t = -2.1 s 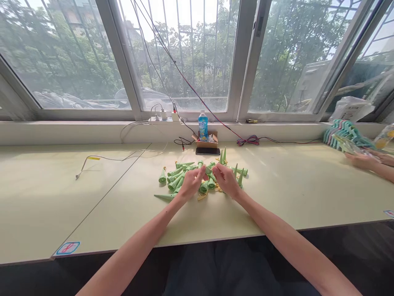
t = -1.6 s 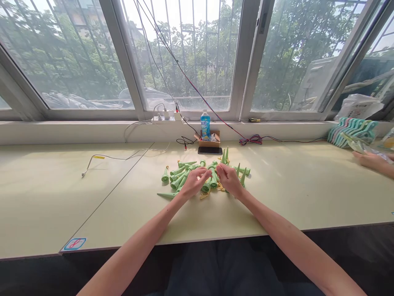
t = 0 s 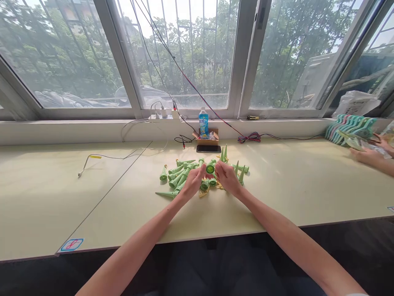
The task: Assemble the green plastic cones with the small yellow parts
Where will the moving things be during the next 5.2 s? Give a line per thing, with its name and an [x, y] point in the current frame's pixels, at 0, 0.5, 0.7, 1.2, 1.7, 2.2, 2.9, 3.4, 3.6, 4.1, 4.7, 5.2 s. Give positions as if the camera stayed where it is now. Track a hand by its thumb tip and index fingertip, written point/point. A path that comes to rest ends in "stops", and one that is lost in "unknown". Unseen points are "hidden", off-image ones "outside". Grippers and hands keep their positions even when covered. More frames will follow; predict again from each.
green plastic cone: [210, 169] [212, 166] [211, 164] [212, 167] [212, 168] [211, 167] [211, 172] [209, 174] [208, 176] [208, 175] [204, 171] [203, 172]
left hand: [206, 164]/[212, 180] [213, 171]/[211, 179] [216, 177]/[218, 170] [211, 173]/[216, 162] [211, 166]/[214, 169] [212, 169]/[211, 164] [212, 169]/[213, 162] [211, 167]/[213, 161] [213, 169]/[214, 161] [212, 171]/[213, 162] [209, 166]/[207, 159] [209, 171]/[209, 168]

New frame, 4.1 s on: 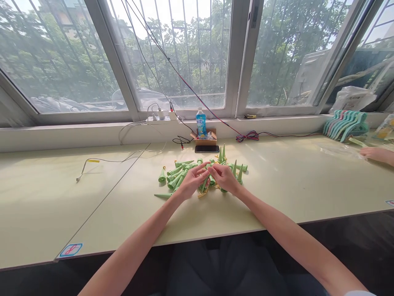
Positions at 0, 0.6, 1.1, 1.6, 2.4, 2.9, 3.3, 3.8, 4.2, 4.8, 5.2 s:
green plastic cone: [206, 175] [202, 172] [201, 172] [199, 175] [191, 175] [191, 176] [191, 176] [192, 176] [192, 176] [199, 176] [200, 175]
small yellow plastic part: hidden hidden hidden hidden hidden hidden hidden hidden [216, 179] [209, 170] [209, 169]
left hand: [210, 171]/[211, 162] [206, 167]/[205, 160] [207, 172]/[207, 168] [204, 174]/[206, 169] [196, 165]/[197, 167] [197, 166]/[198, 168] [197, 166]/[199, 169] [198, 167]/[199, 170] [198, 166]/[199, 169] [213, 177]/[211, 175] [211, 175]/[211, 175]
right hand: [208, 168]/[217, 177] [211, 164]/[216, 174] [211, 167]/[214, 174] [209, 171]/[211, 176] [203, 197]/[207, 201] [212, 175]/[212, 180] [217, 178]/[216, 182] [218, 182]/[216, 185] [218, 180]/[216, 183] [210, 170]/[211, 172] [210, 169]/[212, 171]

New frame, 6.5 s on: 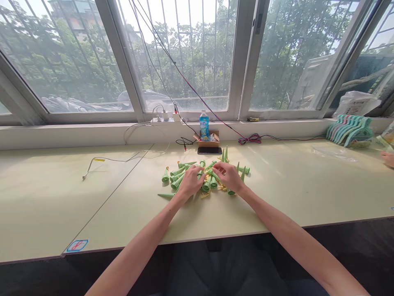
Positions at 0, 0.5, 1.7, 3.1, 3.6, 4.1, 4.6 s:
left hand: [205, 174]/[205, 172] [202, 172]/[205, 172] [205, 167]/[208, 167] [209, 174]/[210, 163] stops
right hand: [214, 169]/[213, 171] [213, 170]/[213, 172] [211, 173]/[210, 173] [211, 170]/[210, 171] [213, 167]/[217, 177] [211, 169]/[216, 178] [213, 167]/[218, 180]

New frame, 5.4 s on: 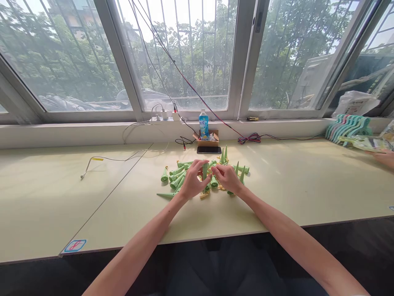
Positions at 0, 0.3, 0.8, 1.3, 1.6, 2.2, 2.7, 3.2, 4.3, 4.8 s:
right hand: [212, 168]/[217, 178] [213, 166]/[216, 178] [212, 168]/[216, 178] [210, 171]/[211, 171] [212, 168]/[217, 177] stops

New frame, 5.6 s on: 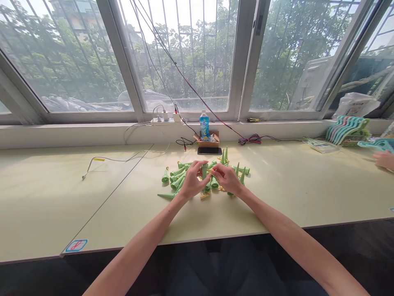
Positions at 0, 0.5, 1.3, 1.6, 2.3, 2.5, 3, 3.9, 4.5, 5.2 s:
green plastic cone: [204, 171] [204, 168] [209, 169] [209, 168] [211, 154] stops
left hand: [211, 174]/[211, 163] [209, 168]/[210, 161] [207, 167]/[206, 165] [207, 168]/[207, 168] [207, 171]/[208, 170] [207, 171]/[209, 171] [207, 172]/[209, 171] [204, 171]/[207, 170] [205, 170]/[207, 169] [212, 170]/[209, 161]
right hand: [212, 171]/[214, 175] [213, 169]/[214, 173] [211, 171]/[211, 169] [215, 166]/[213, 168] [211, 148]/[211, 152] [212, 150]/[212, 154] [212, 151]/[212, 153] [210, 172]/[210, 169] [209, 171]/[209, 168] [208, 165]/[209, 163]

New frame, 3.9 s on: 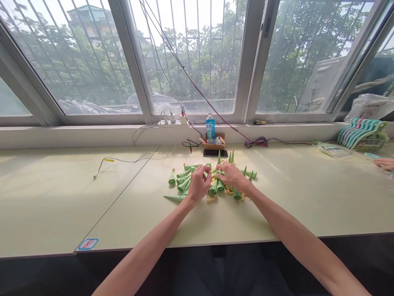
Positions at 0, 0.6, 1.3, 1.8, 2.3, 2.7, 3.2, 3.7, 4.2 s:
green plastic cone: [217, 173] [216, 171] [214, 166] [211, 169] [205, 167] [205, 167] [207, 170] [205, 168] [210, 171]
small yellow plastic part: [212, 200] [212, 200] [212, 200] [212, 200] [212, 200] [212, 200] [211, 188] [210, 177] [217, 167]
left hand: [210, 173]/[213, 172] [211, 172]/[213, 171] [219, 173]/[215, 163] [215, 169]/[213, 162] [207, 164]/[205, 160] [207, 164]/[205, 161] [209, 166]/[207, 162] [207, 164]/[204, 162] [214, 168]/[210, 164]
right hand: [216, 175]/[216, 171] [215, 173]/[215, 170] [214, 168]/[216, 166] [221, 162]/[218, 164] [211, 191]/[212, 192] [209, 205]/[208, 202] [210, 201]/[211, 205] [211, 182]/[211, 184] [220, 163]/[220, 165]

